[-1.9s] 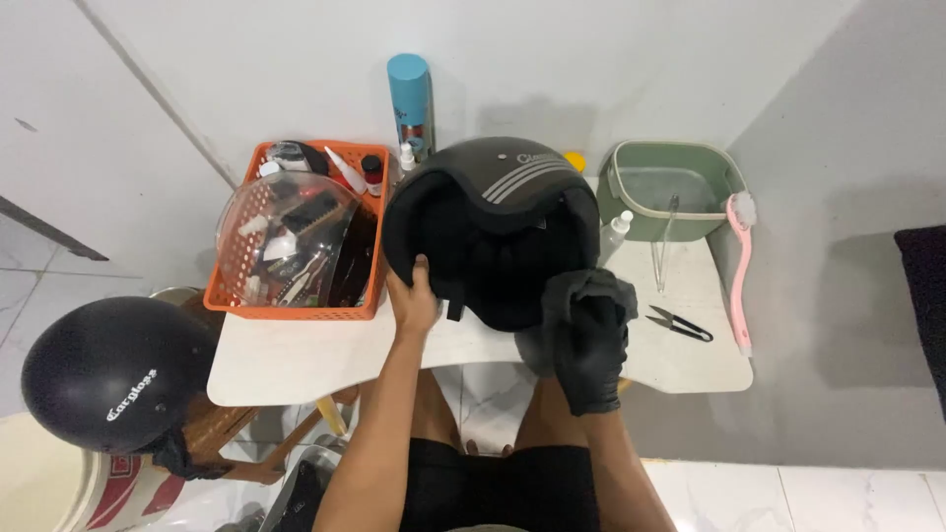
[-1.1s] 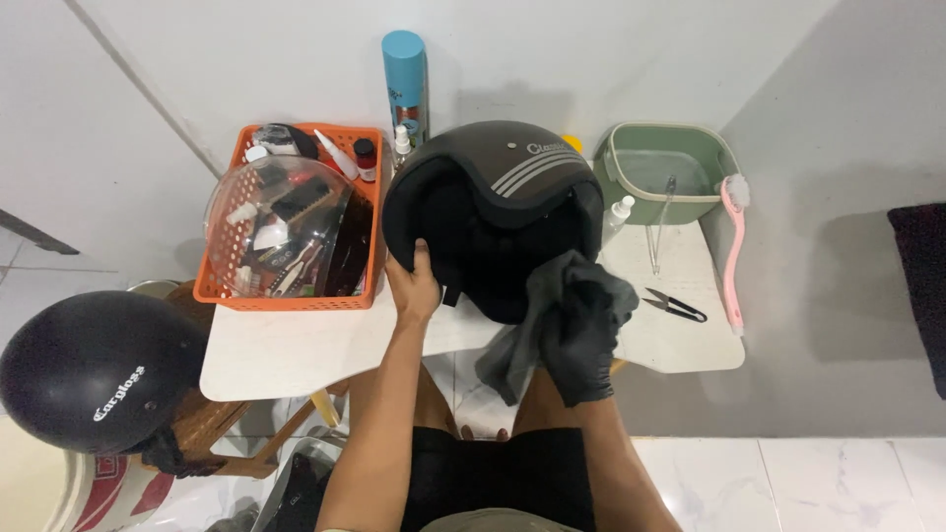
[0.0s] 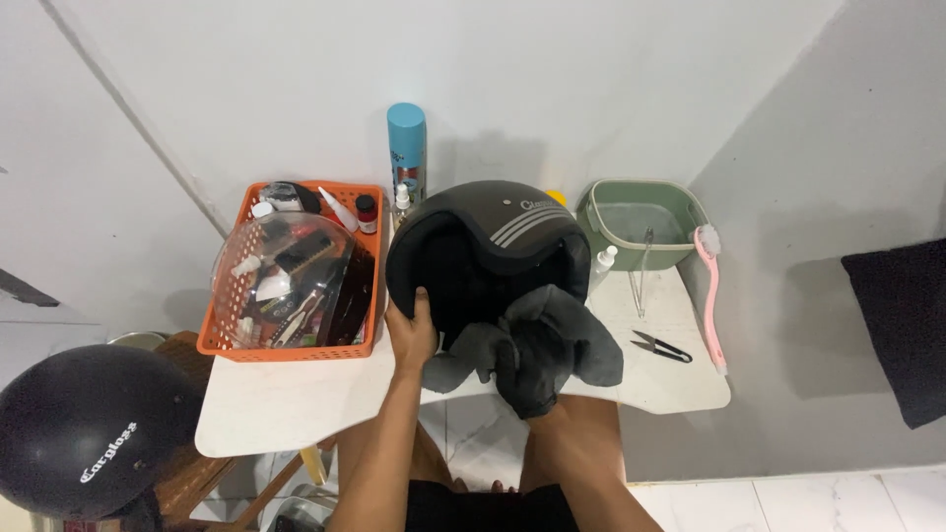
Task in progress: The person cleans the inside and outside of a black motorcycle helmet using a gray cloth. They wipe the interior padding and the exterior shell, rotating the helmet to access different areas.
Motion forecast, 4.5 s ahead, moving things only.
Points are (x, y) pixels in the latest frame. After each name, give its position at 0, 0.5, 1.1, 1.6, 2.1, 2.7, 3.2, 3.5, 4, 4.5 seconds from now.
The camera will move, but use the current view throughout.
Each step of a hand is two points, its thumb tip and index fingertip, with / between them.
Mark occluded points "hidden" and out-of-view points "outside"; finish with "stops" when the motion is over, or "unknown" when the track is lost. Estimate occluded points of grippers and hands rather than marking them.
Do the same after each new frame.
gray cloth: (532, 334) (535, 331) (583, 362) (550, 338) (542, 329) (553, 354) (587, 382) (588, 381) (579, 356) (575, 345)
right hand: (475, 346)/(498, 333) (510, 345)/(522, 328) (563, 342)/(571, 329) (525, 317)/(534, 311) (526, 337)/(534, 334) (540, 325)/(543, 323) (595, 404)/(587, 396) (624, 385)/(607, 377) (568, 351)/(566, 342) (550, 345)/(571, 309)

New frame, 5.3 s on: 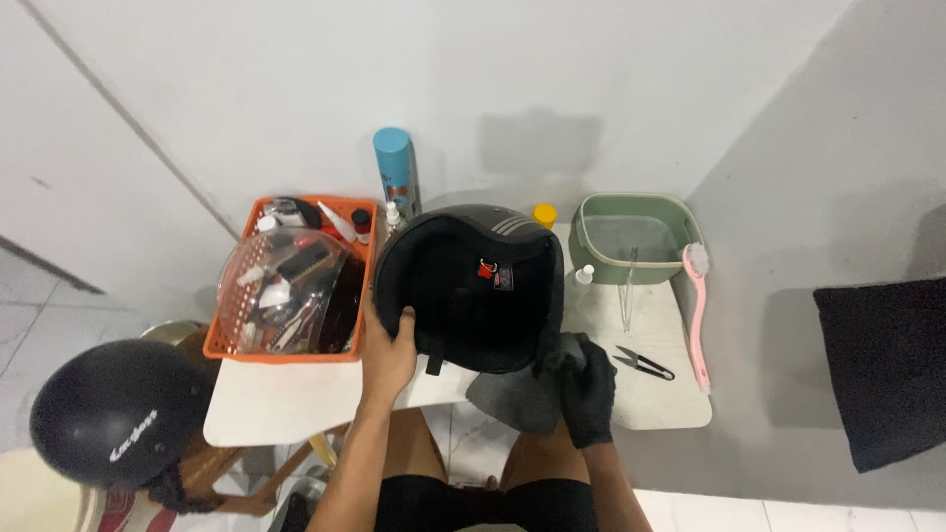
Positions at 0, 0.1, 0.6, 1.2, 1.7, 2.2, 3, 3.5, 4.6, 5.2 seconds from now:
black helmet with gray stripes: (467, 287) (470, 286) (456, 279) (465, 295) (447, 302) (473, 299) (456, 298) (460, 294) (466, 293) (455, 302)
gray cloth: (526, 392) (522, 390) (546, 378) (552, 357) (567, 388) (567, 361) (557, 379) stops
small clear spray bottle: (579, 287) (579, 287) (579, 287) (579, 287) (579, 287) (579, 287) (579, 287) (599, 290) (679, 359) (642, 291)
left hand: (405, 308)/(374, 281) (413, 309)/(375, 289) (414, 323)/(373, 312) (412, 346)/(370, 313) (399, 351)/(332, 329) (450, 362)/(376, 322) (431, 353)/(420, 378) (439, 344)/(430, 367) (449, 344)/(439, 362) (431, 363)/(422, 386)
right hand: (566, 359)/(582, 336) (561, 353)/(572, 339) (606, 357)/(603, 345) (526, 369)/(538, 348) (605, 358)/(607, 344) (542, 367)/(559, 331) (569, 311)/(609, 285) (585, 296)/(606, 269) (719, 342)/(731, 317) (636, 282)/(626, 276)

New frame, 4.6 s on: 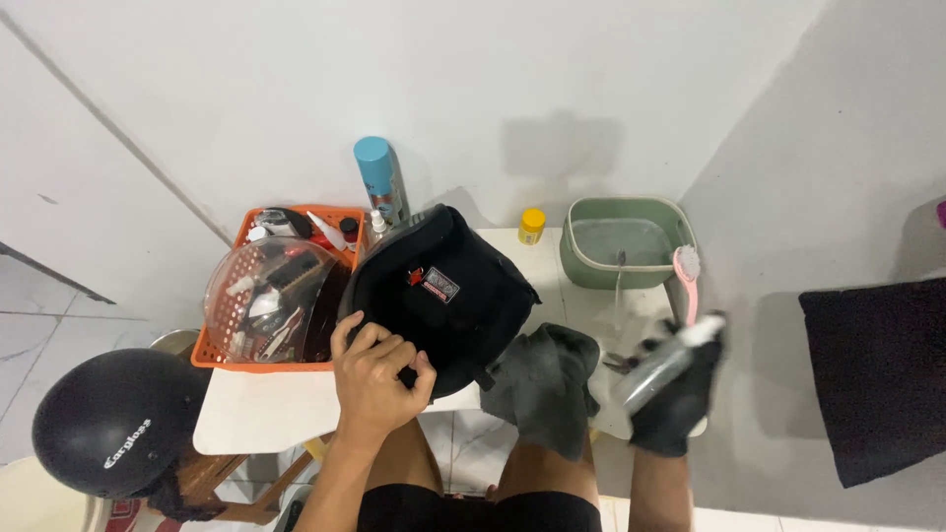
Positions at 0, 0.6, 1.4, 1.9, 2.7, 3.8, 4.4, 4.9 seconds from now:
black helmet with gray stripes: (438, 300) (428, 310) (422, 316) (420, 300) (419, 305) (413, 308) stops
small clear spray bottle: (665, 365) (622, 296) (571, 297) stops
black thread snips: (618, 364) (618, 364) (625, 367) (628, 369) (568, 306) (521, 296) stops
left hand: (420, 351)/(410, 370) (402, 371)/(394, 394) (399, 383)/(393, 407) (398, 357)/(394, 379) (391, 361)/(387, 384) (385, 363)/(378, 388) stops
right hand: (704, 348)/(718, 322) (616, 286)/(607, 281) (617, 332)/(645, 303) (638, 380)/(639, 362) (573, 320)/(564, 298) (537, 305)/(528, 295) stops

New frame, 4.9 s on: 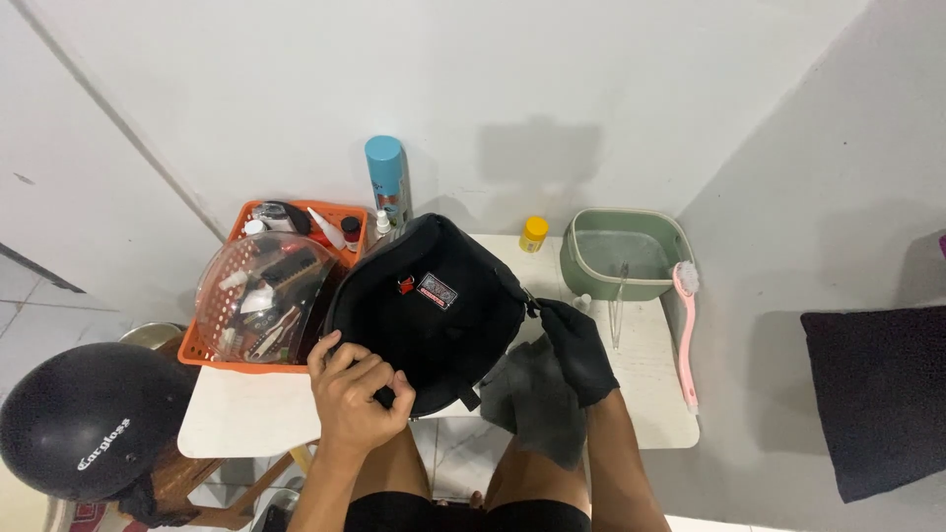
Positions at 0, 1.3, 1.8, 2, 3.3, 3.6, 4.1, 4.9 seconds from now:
black thread snips: (534, 304) (540, 270) (549, 270) (544, 272) (559, 277) (565, 280) (568, 282) (565, 290)
right hand: (543, 312)/(532, 302) (524, 283)/(516, 284) (526, 283)/(522, 286) (521, 286)/(522, 300) (545, 286)/(544, 304) (550, 287)/(550, 309) (552, 289)/(555, 311) (542, 297)/(533, 302)

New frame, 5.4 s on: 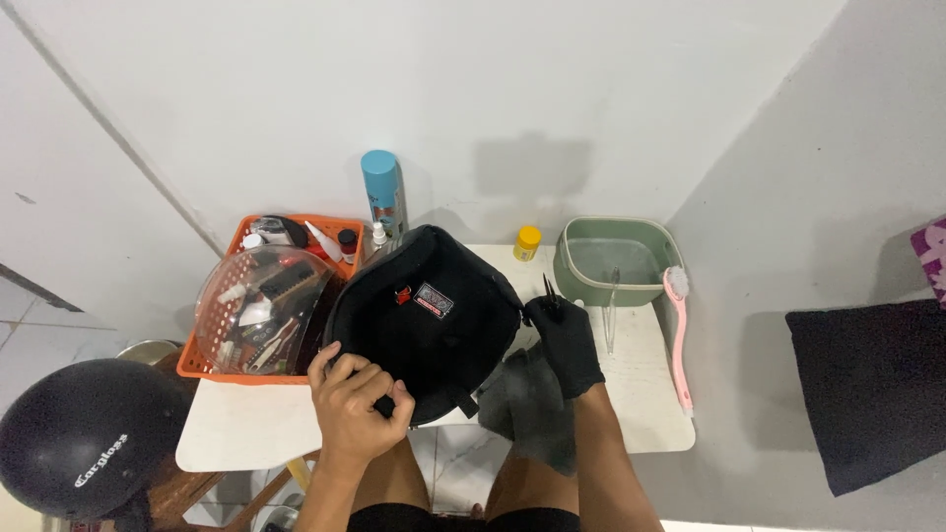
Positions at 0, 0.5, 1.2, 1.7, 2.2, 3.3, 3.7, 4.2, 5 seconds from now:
small clear spray bottle: hidden hidden (571, 316) (571, 316) (571, 316) (571, 321) (594, 383) (548, 404) (524, 388)
black thread snips: (550, 291) (568, 300) (532, 323) (535, 321) (585, 328) (656, 365) stops
left hand: (395, 379)/(386, 404) (394, 380)/(386, 403) (394, 380)/(386, 402) (394, 378)/(386, 401) (395, 378)/(387, 399) (407, 403)/(401, 424) (406, 378)/(400, 398) (405, 386)/(398, 406) (406, 386)/(400, 405)
right hand: (532, 307)/(529, 325) (549, 334)/(550, 316) (542, 328)/(526, 330) (545, 332)/(531, 332) (586, 338)/(574, 332) (564, 318)/(573, 305) (623, 360)/(616, 329) (534, 402)/(557, 354) (515, 380)/(518, 342)

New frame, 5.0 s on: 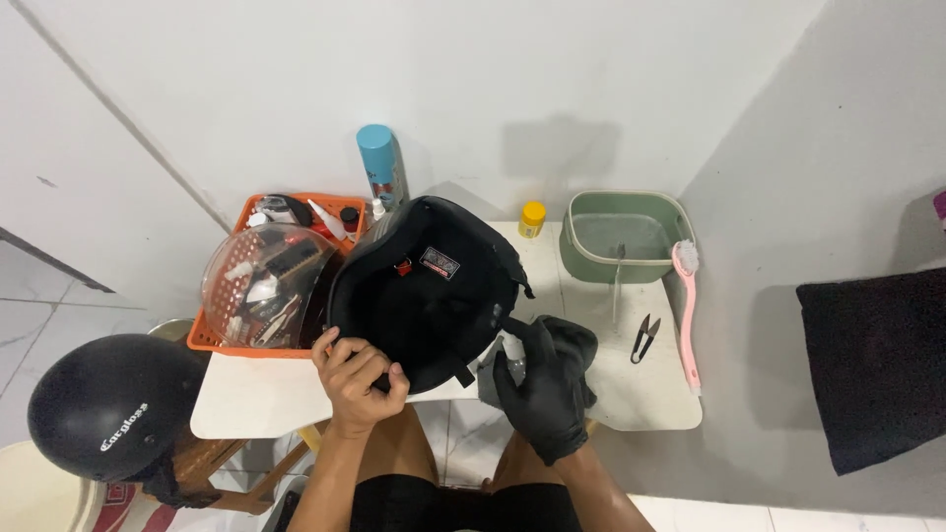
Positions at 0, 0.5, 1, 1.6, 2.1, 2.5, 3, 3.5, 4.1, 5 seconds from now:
small clear spray bottle: (513, 364) (517, 366) (537, 351) (529, 353) (564, 273) (545, 275) stops
clear toothbrush: (616, 284) (616, 284) (616, 284) (616, 284) (616, 284) (616, 284) (616, 264) (612, 277) (605, 297) (537, 327)
left hand: (392, 360)/(388, 378) (406, 354)/(400, 373) (407, 350)/(402, 364) (406, 352)/(399, 368) (398, 360)/(394, 379) (397, 358)/(394, 377) (400, 354)/(394, 373) stops
right hand: (501, 355)/(504, 317) (507, 363)/(510, 324) (521, 348)/(531, 316) (513, 341)/(516, 317) (561, 263)/(574, 247) (566, 267)/(583, 253) (619, 290)/(621, 279) (626, 244)/(615, 245) (612, 307)/(608, 300) (556, 348)/(550, 331)

